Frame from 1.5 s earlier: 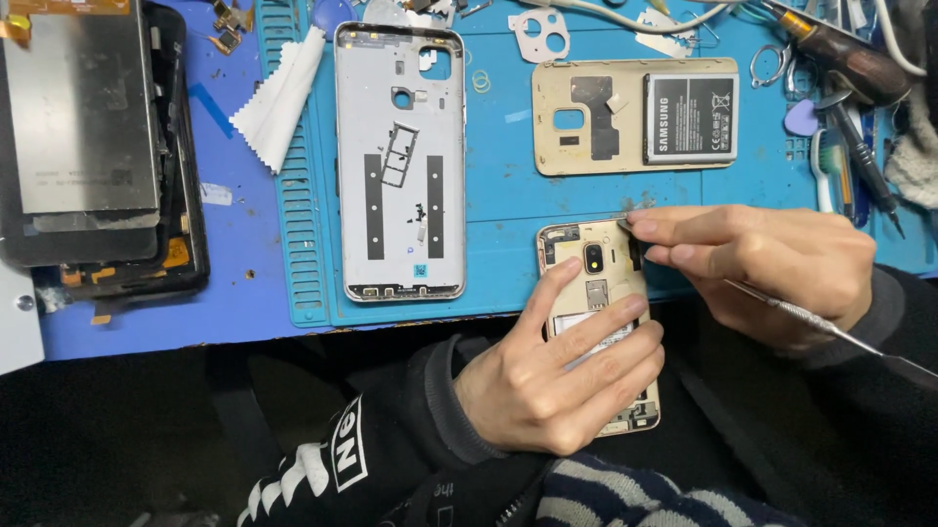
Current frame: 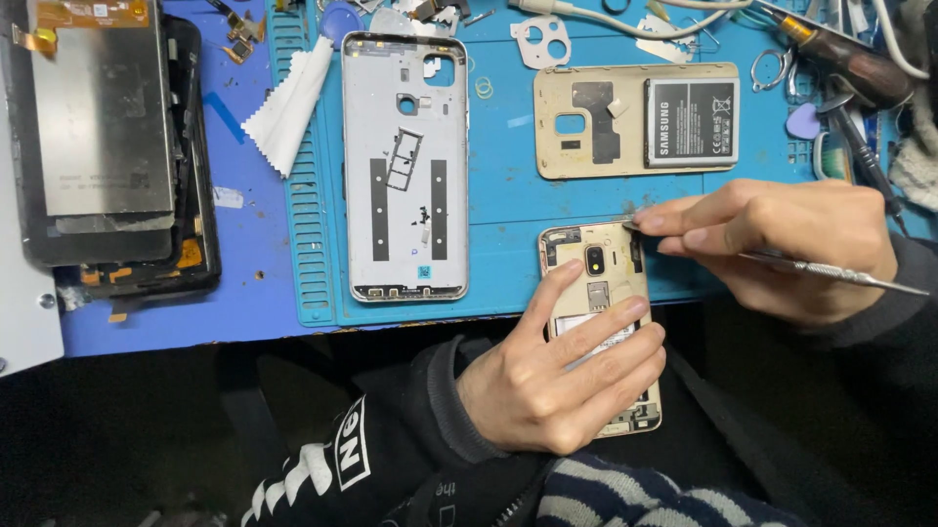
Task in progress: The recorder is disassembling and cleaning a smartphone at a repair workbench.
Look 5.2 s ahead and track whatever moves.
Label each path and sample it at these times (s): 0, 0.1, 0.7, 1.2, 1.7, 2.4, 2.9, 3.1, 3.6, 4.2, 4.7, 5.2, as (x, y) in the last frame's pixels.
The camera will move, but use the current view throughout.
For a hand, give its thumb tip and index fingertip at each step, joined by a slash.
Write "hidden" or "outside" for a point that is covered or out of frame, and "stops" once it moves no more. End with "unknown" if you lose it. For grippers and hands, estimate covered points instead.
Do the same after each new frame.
gold smartphone with back removed: (599, 328) (600, 331) (602, 330) (615, 336) (618, 342) (620, 333) (624, 338) (622, 338) (621, 334) (607, 325) (607, 329) (606, 335)
metal spatula pry tool: (828, 271) (834, 272) (829, 277) (840, 218) (830, 241) (871, 263) (853, 272) (857, 269) (861, 264) (847, 281) (830, 309) (838, 303)
small dark cleaning wad: (629, 225) (629, 225) (630, 221) (648, 217) (650, 220) (658, 220) (664, 221) (664, 222) (660, 217) (647, 219) (643, 226) (643, 233)
left hand: (631, 375)/(650, 359) (631, 376)/(651, 360) (633, 377)/(654, 359) (639, 383)/(669, 361) (642, 380)/(671, 366) (643, 374)/(674, 357) (649, 377)/(678, 361) (647, 377)/(677, 363) (649, 382)/(677, 362) (635, 369)/(659, 351) (632, 371)/(654, 356) (629, 380)/(651, 363)
right hand: (681, 247)/(713, 243) (687, 250)/(710, 243) (687, 250)/(716, 247) (687, 231)/(714, 220) (689, 239)/(716, 228) (703, 231)/(745, 225) (692, 243)/(721, 235) (691, 246)/(722, 234) (698, 240)/(730, 233) (677, 233)/(725, 236) (681, 246)/(714, 246) (686, 267)/(697, 259)

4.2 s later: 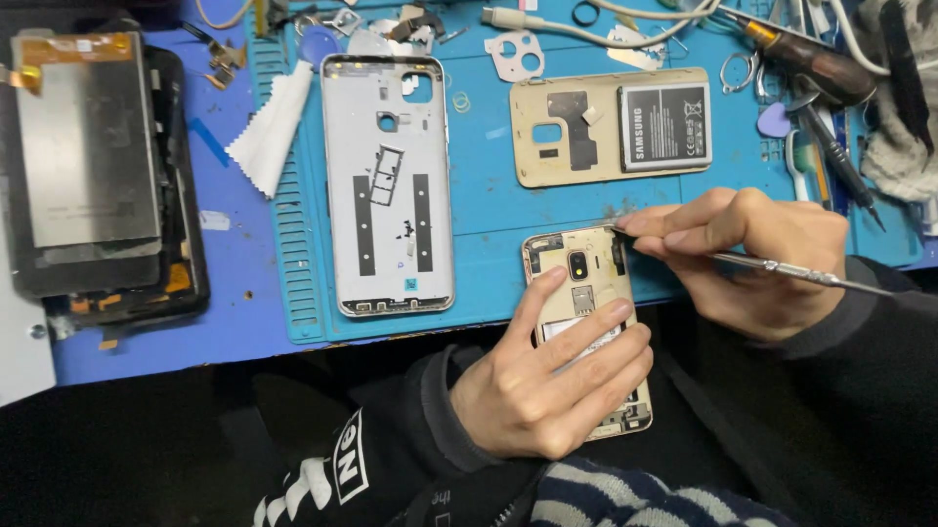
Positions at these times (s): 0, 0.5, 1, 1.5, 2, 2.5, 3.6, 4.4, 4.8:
gold smartphone with back removed: (588, 334) (589, 338) (589, 344) (586, 347) (582, 346) (587, 345) (603, 349) (582, 335) (574, 338)
metal spatula pry tool: (803, 274) (792, 302) (798, 296) (765, 308) (721, 304) (748, 286) (672, 270) (716, 291) (729, 286)
small dark cleaning wad: (616, 230) (614, 237) (615, 244) (576, 253) (537, 257) hidden hidden (547, 237) (565, 241)
left hand: (618, 376)/(639, 356) (615, 378)/(636, 362) (614, 388)/(634, 369) (612, 392)/(631, 370) (611, 394)/(627, 369) (616, 392)/(635, 365) (627, 388)/(657, 364) (610, 381)/(630, 355) (607, 381)/(621, 358)
right hand: (645, 241)/(687, 240) (651, 254)/(679, 251) (657, 273)/(666, 264) (629, 281)/(641, 272) (609, 282)/(609, 271) (584, 281)/(606, 271) (579, 262)/(592, 253) (589, 258)/(614, 254) (590, 260)/(614, 258)

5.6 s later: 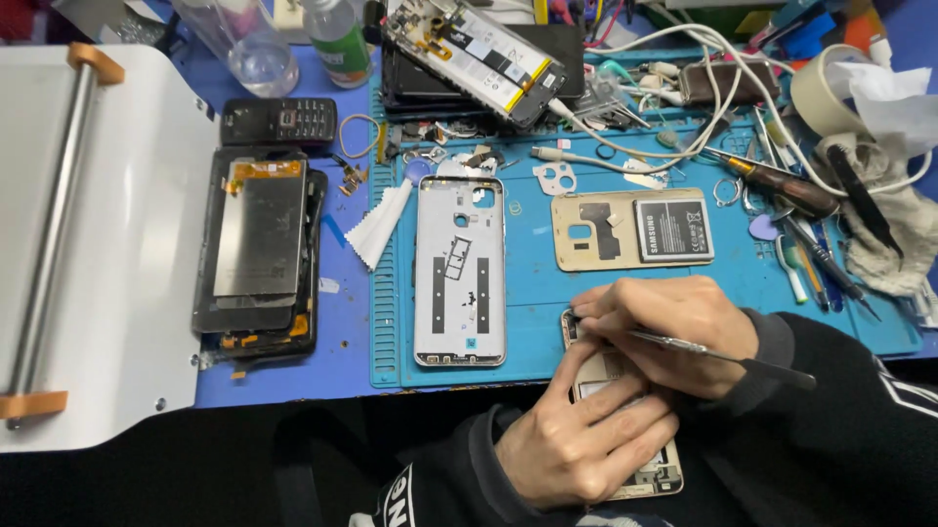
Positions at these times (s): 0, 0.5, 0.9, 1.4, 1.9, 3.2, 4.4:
metal spatula pry tool: (696, 348) (744, 348) (744, 352) (720, 354) (789, 352) (786, 299) (809, 297)
small dark cleaning wad: hidden hidden hidden hidden (644, 311) (703, 322) (746, 324)
left hand: (647, 442)/(665, 418) (648, 448)/(669, 429) (652, 450)/(674, 431) (652, 446)/(672, 425) (655, 446)/(673, 425) (639, 428)/(652, 413) (642, 423)/(653, 410)
right hand: (613, 333)/(624, 323) (643, 339)/(647, 323) (642, 332)/(649, 320) (629, 330)/(641, 322) (662, 335)/(670, 323) (725, 305)/(742, 276) (773, 291)/(769, 302)

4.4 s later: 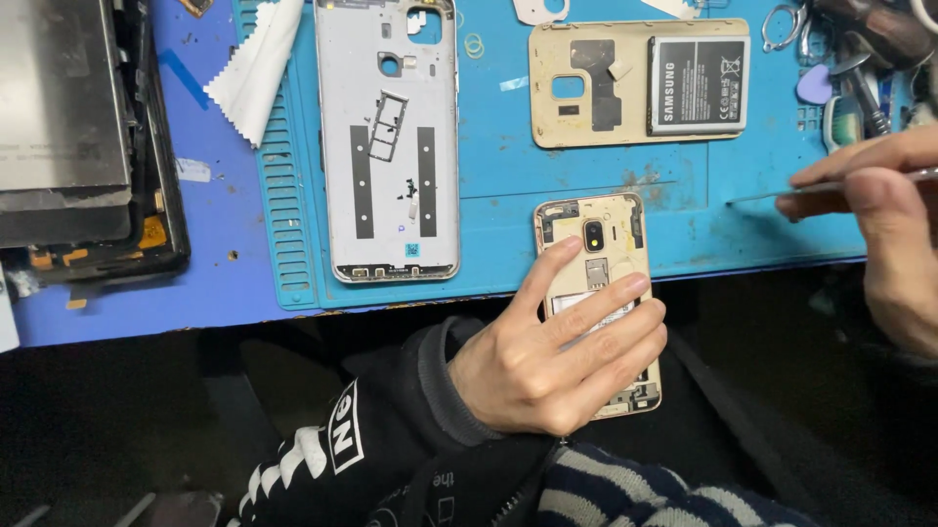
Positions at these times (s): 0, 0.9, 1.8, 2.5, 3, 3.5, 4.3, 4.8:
gold smartphone with back removed: (596, 306) (599, 303) (595, 305) (595, 304) (595, 303) (597, 306) (610, 309) (625, 330)
metal spatula pry tool: (894, 177) (797, 316) (770, 332) (770, 352) (776, 344) (773, 343) (788, 326) (785, 331)
left hand: (632, 349)/(650, 335) (628, 353)/(649, 314) (625, 354)/(651, 319) (625, 352)/(652, 317) (627, 351)/(655, 318) (629, 354)/(658, 321) (643, 354)/(675, 314) (654, 373)/(681, 338)
right hand: (847, 165)/(826, 178) (694, 265)/(744, 262) (652, 267)/(700, 279) (652, 273)/(698, 287) (653, 274)/(702, 289) (649, 273)/(694, 284) (665, 261)/(711, 272) (678, 273)/(719, 287)

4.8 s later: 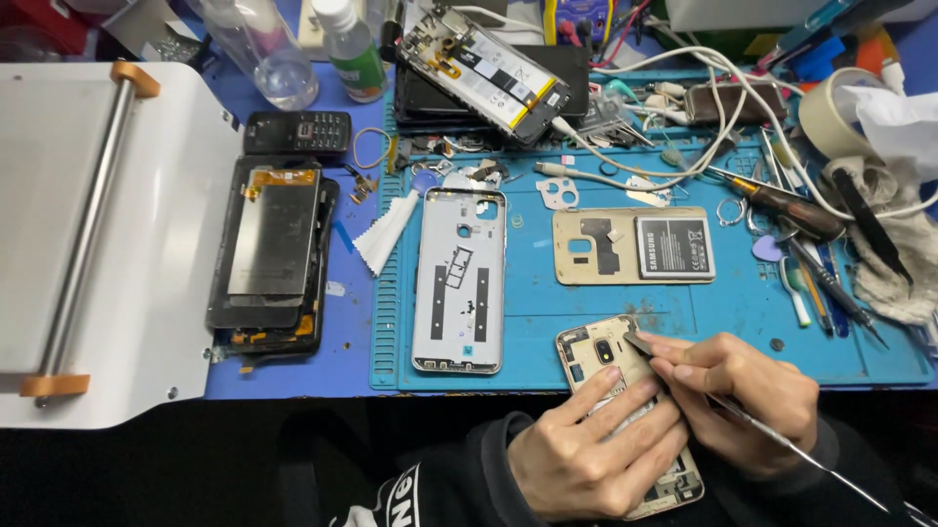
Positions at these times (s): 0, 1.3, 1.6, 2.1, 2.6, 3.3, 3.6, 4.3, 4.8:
gold smartphone with back removed: (627, 417) (611, 409) stops
metal spatula pry tool: (750, 419) (745, 436) (738, 427) (735, 429) (734, 416) (734, 417) (735, 417) (725, 397) (722, 393)
left hand: (654, 454)/(671, 424) (633, 446)/(657, 415) (631, 443)/(657, 412) (631, 441)/(656, 412) (633, 448)/(657, 418) stops
right hand: (664, 374)/(693, 383) (649, 384)/(677, 385) (648, 381)/(675, 385) (646, 386)/(672, 389) (640, 375)/(671, 379) (639, 373)/(670, 380) (647, 379)/(676, 380) (633, 358)/(664, 366) (631, 358)/(662, 366)

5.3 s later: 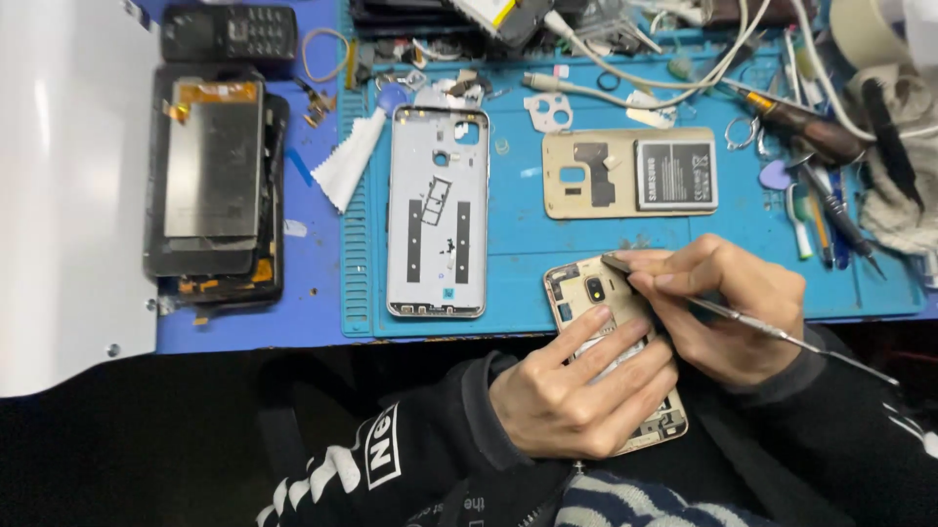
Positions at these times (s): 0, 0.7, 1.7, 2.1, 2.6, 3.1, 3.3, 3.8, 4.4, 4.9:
gold smartphone with back removed: (614, 354) (589, 359) stops
metal spatula pry tool: (750, 322) (781, 309) (730, 304) (733, 301) (727, 261) (731, 279) (727, 279) (724, 279) (696, 279) (702, 278)
left hand: (641, 397)/(664, 368) (607, 398)/(635, 383) (598, 391)/(620, 378) stops
right hand: (642, 275)/(677, 283) (677, 288)/(703, 287) (643, 289)/(667, 286) (631, 287)/(658, 285) (644, 270)/(673, 256) (641, 282)/(669, 270) (641, 284)/(668, 274) (629, 278)/(664, 274) (620, 282)/(655, 274) (622, 276)/(659, 271)

